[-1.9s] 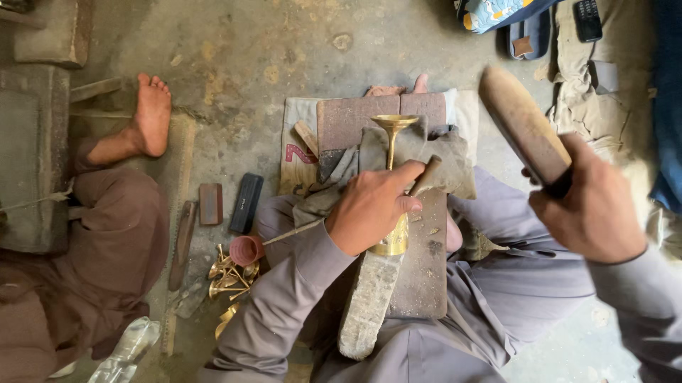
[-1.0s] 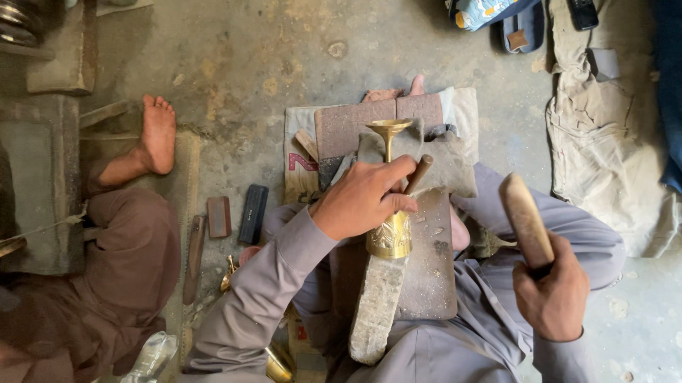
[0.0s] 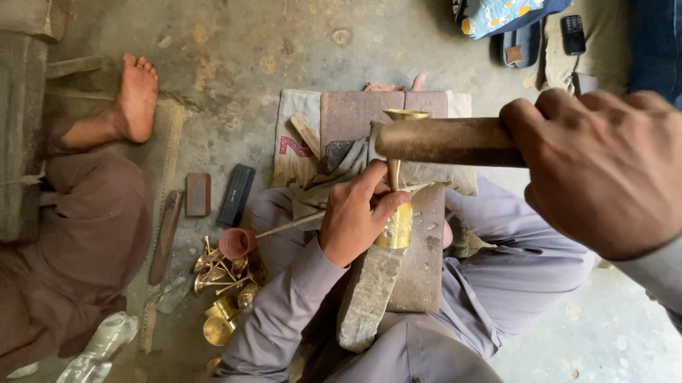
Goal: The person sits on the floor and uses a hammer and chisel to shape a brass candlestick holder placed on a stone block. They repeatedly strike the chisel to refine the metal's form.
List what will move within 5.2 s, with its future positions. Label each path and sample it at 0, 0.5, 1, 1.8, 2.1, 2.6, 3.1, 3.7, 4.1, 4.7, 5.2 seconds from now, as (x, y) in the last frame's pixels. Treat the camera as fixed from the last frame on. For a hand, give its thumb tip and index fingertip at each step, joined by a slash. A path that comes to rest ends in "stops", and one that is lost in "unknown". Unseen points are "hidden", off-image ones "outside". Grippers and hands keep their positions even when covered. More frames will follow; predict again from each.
wooden mallet stick: (480, 141) (543, 198) (585, 151) (499, 148) (513, 171) (567, 110) (571, 148) (532, 222) (524, 239) (549, 211) (519, 179)
small metal chisel: (392, 179) (416, 168) (445, 181) (401, 184) (417, 183) (427, 175) (448, 177) (464, 198) (471, 197) (468, 197) (425, 192)
left hand: (409, 195)/(387, 182) (421, 197)/(414, 161) (433, 205)/(441, 172) (417, 202)/(399, 194) (424, 204)/(410, 180) (432, 196)/(417, 175) (443, 202)/(440, 176) (445, 202)/(449, 199) (441, 210)/(457, 196) (440, 210)/(451, 195) (434, 211)/(422, 185)
right hand: (548, 139)/(537, 123) (575, 224)/(577, 182) (554, 213)/(575, 178) (539, 166)/(535, 122) (566, 187)/(561, 160) (557, 181)/(587, 143) (556, 203)/(573, 172) (512, 259)/(531, 232) (521, 267)/(542, 247) (526, 254)/(547, 230) (571, 198)/(571, 171)

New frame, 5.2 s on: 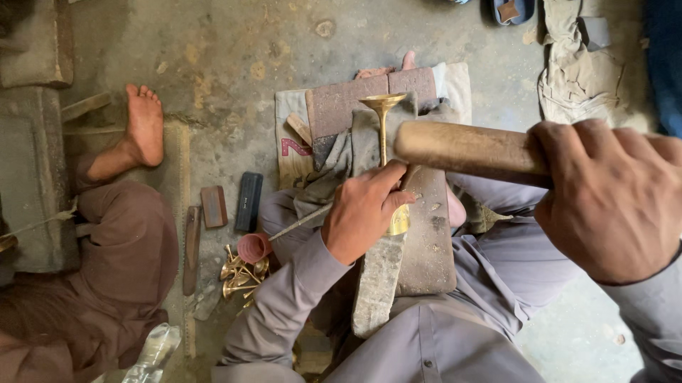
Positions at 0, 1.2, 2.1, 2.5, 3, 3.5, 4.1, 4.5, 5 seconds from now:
wooden mallet stick: (499, 153) (493, 266) (478, 254) (472, 250) (524, 258) (579, 131) (346, 85) (444, 95) (522, 157)
small metal chisel: (408, 179) (323, 250) (366, 249) (327, 223) (342, 197) (354, 169) (351, 177) (371, 161) (428, 171)
left hand: (418, 196)/(403, 172) (335, 257)/(334, 258) (372, 265)/(366, 251) (341, 228)/(335, 219) (364, 205)/(351, 193) (379, 181)/(357, 185) (379, 182)/(361, 190) (393, 178)/(373, 179) (425, 196)/(426, 160)
right hand: (556, 166)/(551, 138) (484, 276)/(510, 262) (395, 219)/(417, 182) (463, 282)/(490, 265) (503, 274)/(521, 253) (536, 198)/(574, 152) (430, 90)/(400, 58) (516, 102)/(474, 55) (579, 181)/(563, 132)

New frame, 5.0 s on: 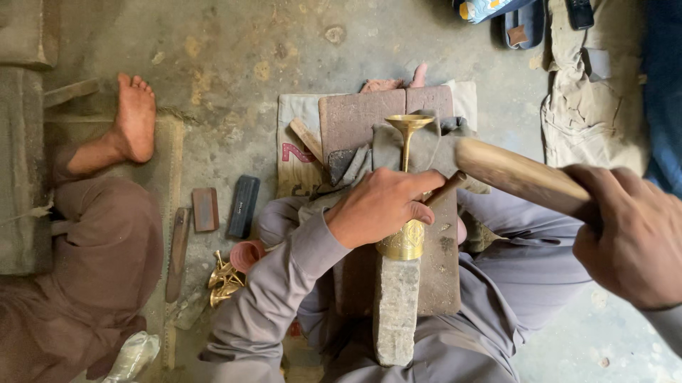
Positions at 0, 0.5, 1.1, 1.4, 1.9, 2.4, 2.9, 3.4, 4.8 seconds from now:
wooden mallet stick: (535, 183) (549, 236) (513, 167) (507, 131) (557, 215) (525, 237) (534, 229) (561, 193) (537, 126)
small metal chisel: (442, 191) (444, 186) (433, 185) (411, 179) (467, 200) (469, 213) (470, 215) (446, 194) (411, 179)
left hand: (438, 217)/(441, 180) (438, 215)/(439, 176) (430, 212)/(427, 181) (422, 208)/(407, 187) (447, 225)/(462, 192) (441, 226)/(463, 204) (443, 220)/(466, 208) (449, 218)/(447, 186) (420, 205)/(404, 182)
right hand: (591, 211)/(579, 162) (568, 268)/(575, 236) (569, 191)/(565, 147) (565, 166)/(548, 118) (559, 256)/(583, 220) (531, 267)/(555, 242) (540, 261)/(559, 237) (562, 232)/(577, 200) (554, 177)/(569, 137)

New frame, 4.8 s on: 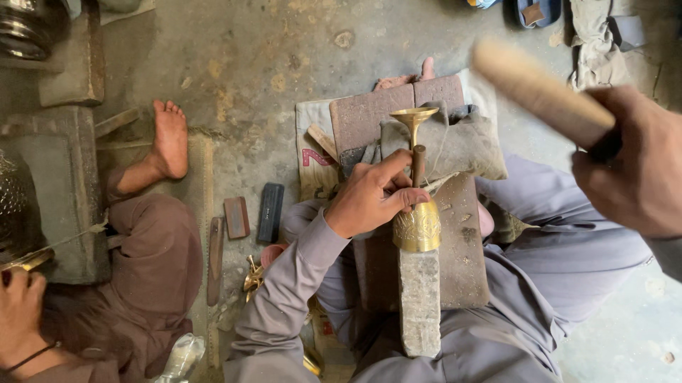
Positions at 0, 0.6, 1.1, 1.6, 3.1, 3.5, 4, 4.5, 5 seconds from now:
wooden mallet stick: (549, 100) (525, 83) (530, 73) (510, 142) (560, 124) (530, 168) (585, 98) (529, 168) (600, 113)
small metal chisel: (418, 168) (417, 170) (418, 172) (418, 179) (429, 174) (440, 182) (434, 175) (445, 186) (438, 175)
left hand: (427, 194)/(412, 172) (427, 196)/(416, 178) (425, 198)/(414, 179) (426, 199)/(423, 178) (438, 200)/(422, 172) (442, 210)/(422, 185) (443, 200)/(426, 174) (446, 212)/(442, 178) (446, 203)/(425, 177)
right hand: (574, 153)/(587, 108) (570, 130)/(565, 74) (565, 143)/(561, 91) (571, 153)/(539, 111) (585, 178)/(581, 125) (589, 192)/(577, 145) (570, 185)/(585, 134) (583, 191)/(576, 150) (562, 172)/(583, 122)

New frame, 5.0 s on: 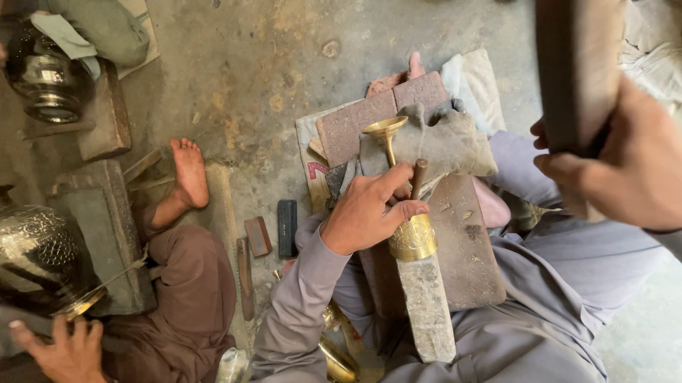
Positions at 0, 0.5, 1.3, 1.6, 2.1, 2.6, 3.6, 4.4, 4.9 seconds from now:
wooden mallet stick: (579, 90) (515, 164) (520, 159) (531, 91) (556, 142) (399, 142) (382, 128) (434, 204) (488, 223)
small metal chisel: (418, 181) (429, 195) (429, 189) (418, 173) (348, 186) (360, 202) (361, 197) (370, 235) (346, 222)
left hand: (429, 208)/(407, 184) (430, 217)/(423, 186) (432, 213)/(425, 181) (428, 198)/(411, 167) (373, 193)/(361, 185) (388, 207)/(375, 210) (382, 209)/(369, 211) (390, 252)/(378, 238) (370, 232)/(351, 205)
right hand: (548, 159)/(564, 101) (572, 176)/(560, 136) (578, 174)/(568, 134) (566, 154)/(556, 113) (609, 181)/(596, 136) (475, 139)/(430, 92) (447, 121)/(426, 105) (410, 254)/(423, 198) (463, 256)/(481, 205)

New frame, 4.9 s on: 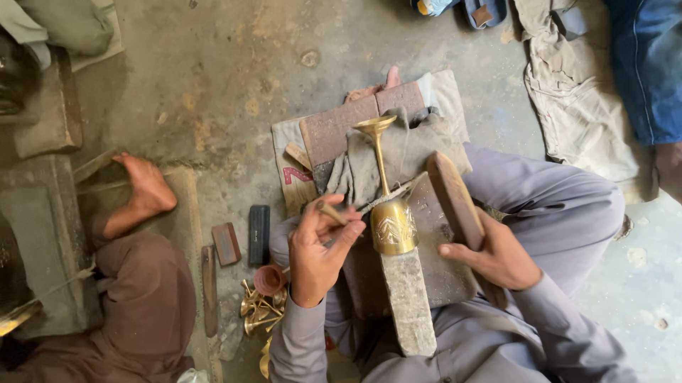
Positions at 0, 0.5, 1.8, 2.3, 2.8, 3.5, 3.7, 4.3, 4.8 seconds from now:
wooden mallet stick: (462, 218) (502, 192) (468, 140) (462, 120) (462, 150) (459, 127) (461, 147) (477, 88) (458, 101)
small metal chisel: (335, 214) (413, 178) (409, 181) (411, 180) (414, 186) (410, 181) stops
left hand: (358, 223)/(340, 197) (428, 190)/(412, 159) (423, 191)/(411, 174) (425, 193)/(416, 169) (427, 195)/(415, 182) (422, 195)/(417, 169) (424, 194)/(411, 183) (420, 194)/(415, 169) (421, 194)/(418, 167)
right hand: (442, 249)/(455, 203) (508, 250)/(502, 206) (514, 152)/(508, 131) (510, 145)/(500, 125) (510, 151)/(497, 125) (504, 157)/(499, 130) (505, 155)/(503, 136) (502, 162)/(501, 131) (487, 159)/(486, 133)

